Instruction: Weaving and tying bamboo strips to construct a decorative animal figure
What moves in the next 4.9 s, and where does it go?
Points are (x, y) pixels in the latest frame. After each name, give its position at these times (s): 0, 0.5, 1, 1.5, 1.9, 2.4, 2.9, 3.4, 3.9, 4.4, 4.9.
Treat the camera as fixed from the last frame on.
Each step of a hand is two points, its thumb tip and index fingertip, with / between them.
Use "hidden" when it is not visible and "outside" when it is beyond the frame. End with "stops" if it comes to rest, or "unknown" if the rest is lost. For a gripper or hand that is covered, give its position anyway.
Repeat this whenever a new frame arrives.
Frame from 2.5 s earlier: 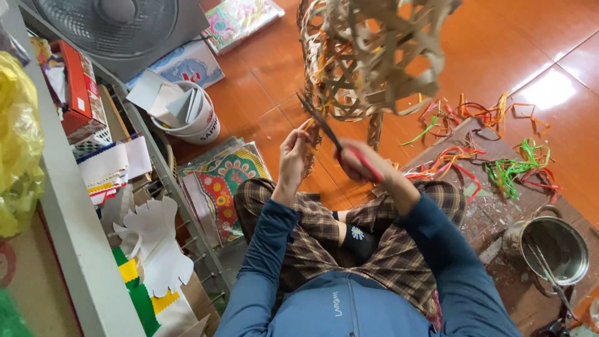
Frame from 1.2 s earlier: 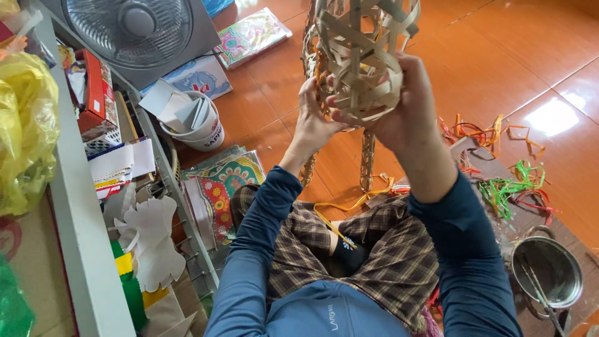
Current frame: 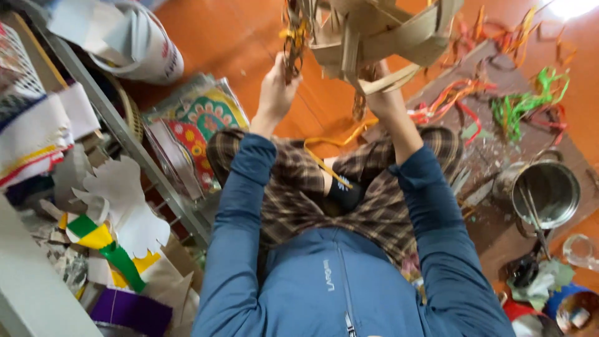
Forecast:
woven bamboo animal figure: (360, 37) (347, 60) (362, 60) (328, 65) (328, 65) (328, 65) (328, 65) (404, 41) (414, 33) (406, 45) (321, 30)
yellow-orange tying ribbon: (318, 143) (318, 143) (318, 143) (318, 143) (331, 140) (348, 162) (364, 135) (394, 104) (399, 87) (375, 92) (352, 96)
left hand: (298, 78)/(293, 57) (296, 94)/(285, 68) (295, 107)/(283, 89) (278, 115)/(272, 106) (315, 152)/(321, 146) (341, 168)/(344, 150) (366, 129)/(367, 125) (388, 79)/(388, 68) (395, 69)/(399, 57) (378, 76)/(376, 57) (349, 101)/(351, 98)
right hand: (356, 82)/(362, 61) (348, 92)/(351, 77) (362, 106)/(362, 97) (357, 116)/(369, 102) (324, 171)/(329, 166) (345, 159)/(344, 152) (366, 137)/(371, 133) (400, 114)/(403, 119) (401, 91)/(399, 94) (390, 101)/(402, 93) (358, 94)/(358, 103)

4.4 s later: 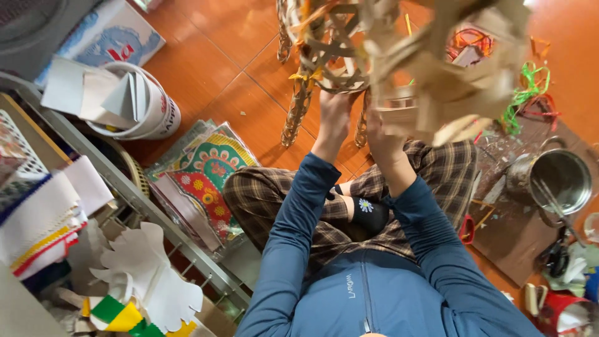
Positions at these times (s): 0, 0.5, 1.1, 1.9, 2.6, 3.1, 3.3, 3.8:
woven bamboo animal figure: (374, 51) (294, 55) (299, 48) (299, 50) (297, 48) (290, 48) (291, 54) (293, 54)
yellow-orange tying ribbon: (358, 100) (342, 109) (363, 100) (363, 90) (366, 90) (362, 97) (364, 89) (370, 106)
left hand: (355, 84)/(349, 67) (333, 113)/(335, 110) (334, 96)/(342, 67) (336, 100)/(341, 74) (333, 97)/(336, 76) (330, 90)/(326, 91) (336, 91)/(334, 79) (342, 106)/(339, 114)
right hand: (371, 105)/(381, 95) (340, 105)/(342, 112) (347, 111)/(342, 104) (351, 97)/(351, 103) (352, 98)/(352, 97) (350, 113)/(353, 101) (357, 120)/(366, 113) (352, 122)/(357, 119)

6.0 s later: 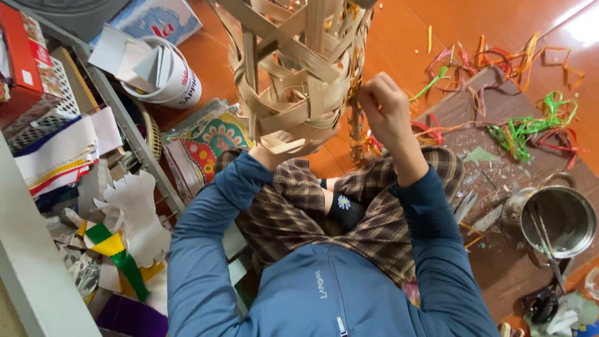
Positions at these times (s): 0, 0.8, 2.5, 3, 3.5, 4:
woven bamboo animal figure: (299, 66) (299, 86) (312, 49) (311, 60) (318, 63) (343, 58)
yellow-orange tying ribbon: (357, 86) (363, 87) (373, 85) (372, 93) hidden hidden
left hand: (318, 148)/(309, 145) (301, 165)/(294, 170) (305, 109)/(318, 103) (311, 91)/(304, 77) (297, 78)/(303, 77) (305, 88)/(282, 58)
right hand: (357, 87)/(361, 96) (367, 102)/(372, 107) (365, 103)/(374, 91) (360, 122)/(372, 108) (366, 86)/(358, 77) (369, 88)/(370, 86)

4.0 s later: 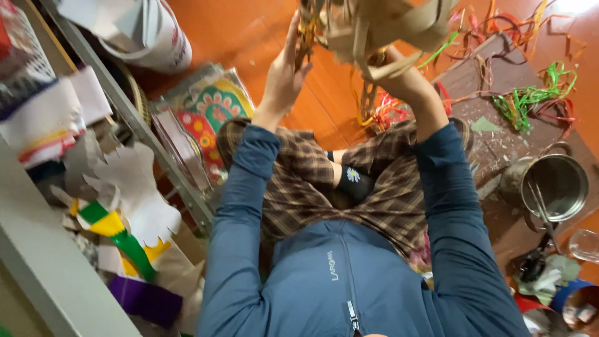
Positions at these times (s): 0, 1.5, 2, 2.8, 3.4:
woven bamboo animal figure: (360, 28) outside stops
yellow-orange tying ribbon: hidden (398, 70) (408, 73) (390, 98) (374, 108)
left hand: (313, 59)/(293, 22) (392, 78)/(386, 73) (368, 81)/(370, 69) (358, 77)/(359, 93) (359, 65)/(360, 56)
right hand: (379, 64)/(381, 63) (413, 64)/(419, 58) (406, 63)/(414, 67) (397, 80)/(401, 80) (387, 80)/(386, 84)

